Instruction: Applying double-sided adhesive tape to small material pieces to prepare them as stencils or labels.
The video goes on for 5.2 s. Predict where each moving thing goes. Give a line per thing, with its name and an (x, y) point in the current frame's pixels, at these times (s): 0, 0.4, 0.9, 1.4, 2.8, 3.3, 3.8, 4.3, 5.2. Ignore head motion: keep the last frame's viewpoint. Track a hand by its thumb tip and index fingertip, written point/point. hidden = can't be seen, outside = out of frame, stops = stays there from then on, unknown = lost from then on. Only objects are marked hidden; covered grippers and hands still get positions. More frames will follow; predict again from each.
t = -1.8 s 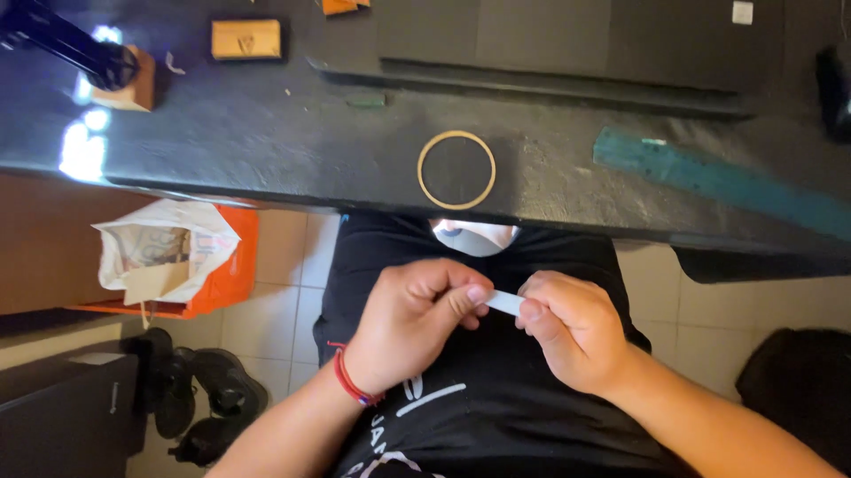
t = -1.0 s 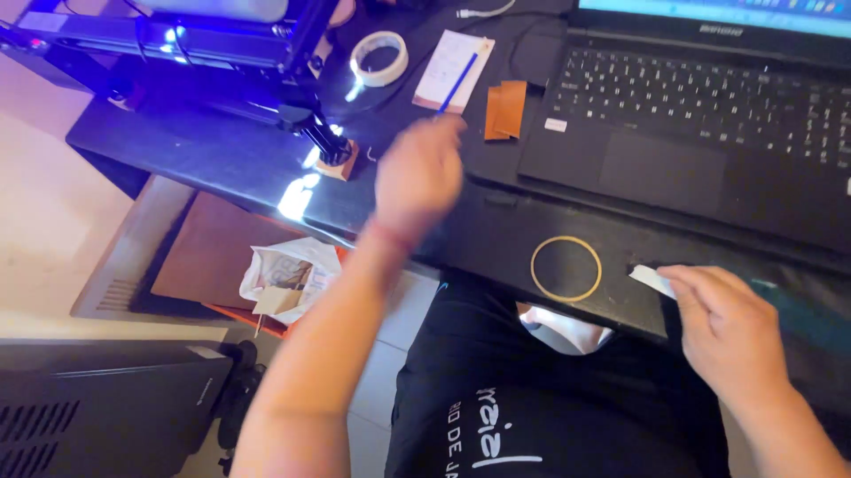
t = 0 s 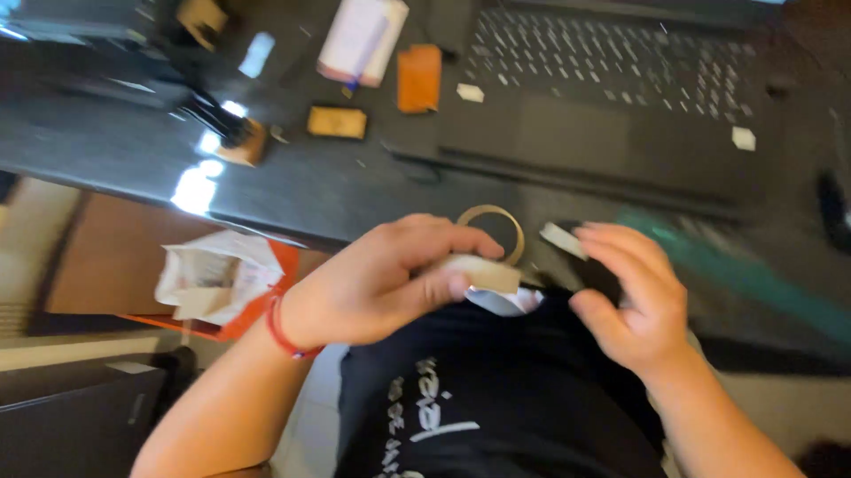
roll of white tape: (476, 275) (560, 365) (541, 358) (520, 349) (597, 352) (608, 351) (564, 366) (552, 377) (508, 356)
left hand: (466, 285)/(494, 253) (542, 347)/(548, 293) (503, 363)/(516, 348) (517, 395)/(523, 391) (498, 468)/(501, 464) (511, 466)/(511, 462) (517, 430)/(540, 382) (516, 446)/(543, 328) (503, 343)/(512, 301)
right hand: (577, 294)/(584, 245) (583, 394)/(553, 364) (559, 405)/(559, 373) (511, 390)/(521, 383) (539, 371)/(533, 361) (542, 383)/(536, 369) (538, 390)/(510, 319) (550, 388)/(505, 354) (519, 385)/(490, 336)

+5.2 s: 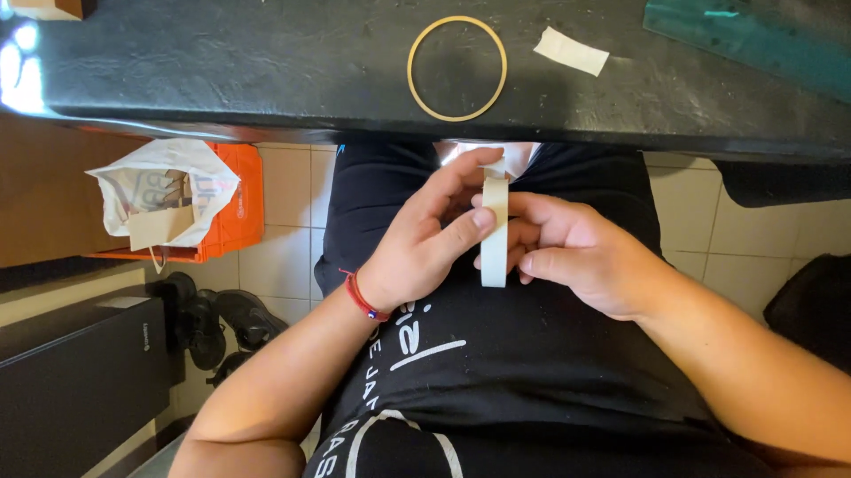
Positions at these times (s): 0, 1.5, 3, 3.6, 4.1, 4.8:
roll of white tape: (495, 232) (496, 230) (435, 200) (393, 189) (403, 216) (400, 273)
long white tape strip: hidden hidden (245, 116) (217, 41) stops
left hand: (489, 214)/(497, 156) (474, 254)/(474, 254) (194, 144)/(186, 81) (313, 189)/(315, 112) (271, 124)/(320, 127) (247, 98)/(254, 126)
right hand: (515, 261)/(474, 207) (497, 268)/(472, 214) (447, 268)/(429, 263) (402, 252)/(390, 247) (414, 279)/(405, 276) (439, 326)/(428, 322)

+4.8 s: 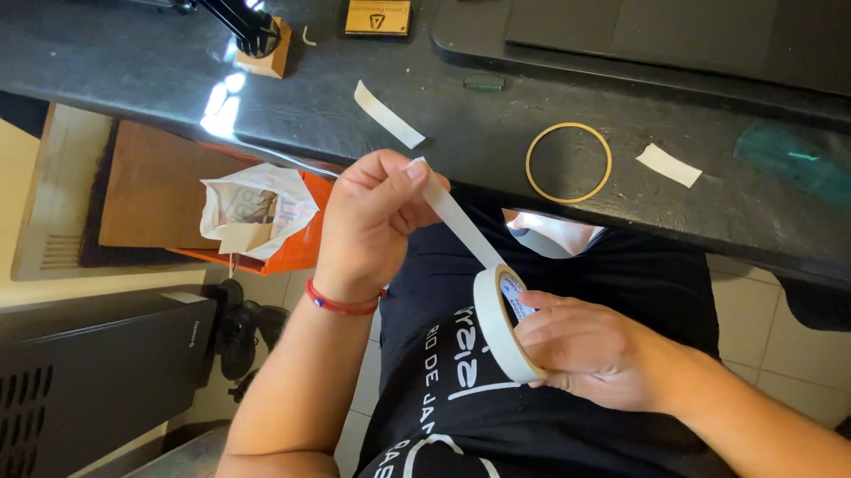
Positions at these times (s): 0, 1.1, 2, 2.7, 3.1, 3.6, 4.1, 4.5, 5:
roll of white tape: (509, 324) (526, 330) (538, 297) (550, 324) (577, 257) outside outside outside outside
long white tape strip: (388, 117) (388, 117) (388, 117) (388, 117) (388, 117) (388, 117) (388, 117) (388, 117) (526, 186)
left hand: (419, 166)/(416, 186) (524, 294)/(514, 294) (549, 358)/(536, 267) (513, 311)/(546, 293) (521, 269)/(507, 280) outside outside (417, 157)/(406, 120) (500, 228)/(506, 230)
right hand: (531, 379)/(518, 373) (544, 374)/(526, 364) (537, 360)/(523, 341) (560, 355)/(536, 347) (616, 318)/(610, 253) (638, 323)/(629, 296) (660, 300)/(651, 289) (650, 290)/(636, 285) (683, 320)/(676, 300)

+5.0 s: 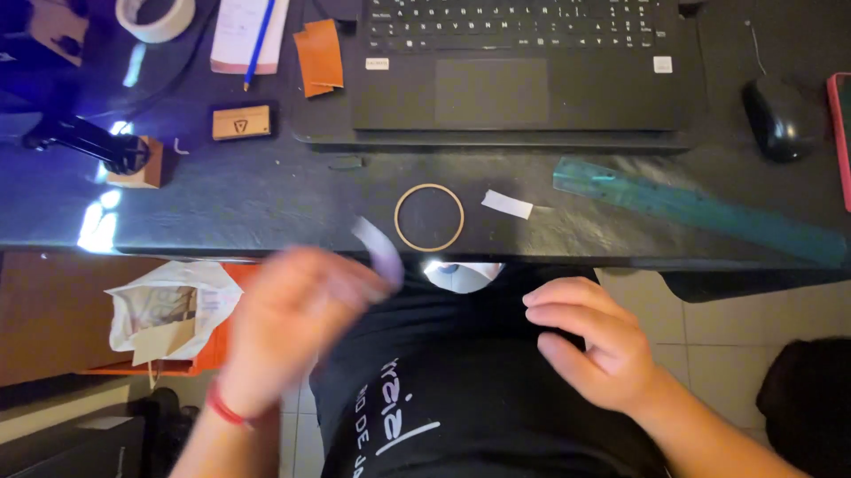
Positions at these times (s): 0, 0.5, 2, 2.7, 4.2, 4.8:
short white tape strip: (507, 204) (507, 204) (487, 280) (475, 311) (483, 350) (482, 343)
long white tape strip: (380, 250) (536, 316) (566, 253) stops
thin wooden ring: (428, 218) (428, 218) (430, 221) (443, 312) (466, 361) (458, 349)
left hand: (364, 291)/(376, 290) (500, 309)/(505, 308) (441, 259)/(443, 248) (463, 345)/(458, 339) (480, 353)/(471, 351) (487, 372)/(474, 339)
right hand: (542, 332)/(531, 317) (554, 313)/(549, 310) (516, 284)/(509, 280) (480, 311)/(467, 309) (486, 359)/(470, 365) (493, 341)/(473, 345)

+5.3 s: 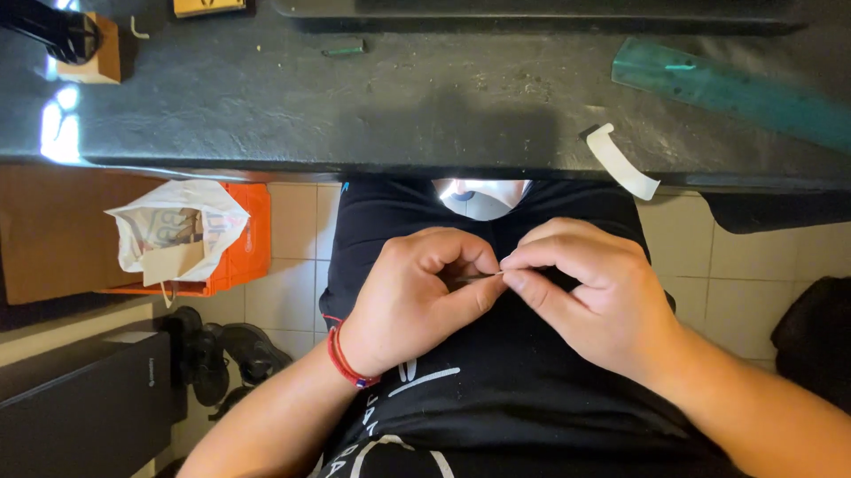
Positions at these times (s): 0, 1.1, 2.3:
short white tape strip: (501, 274) (515, 258) (509, 253)
thin wooden ring: (479, 278) (477, 263) (471, 231)
left hand: (501, 280)/(488, 291) (480, 280)/(460, 261) (505, 256)/(496, 263)
right hand: (507, 271)/(508, 268) (525, 251)/(521, 254) (519, 250)/(514, 256)

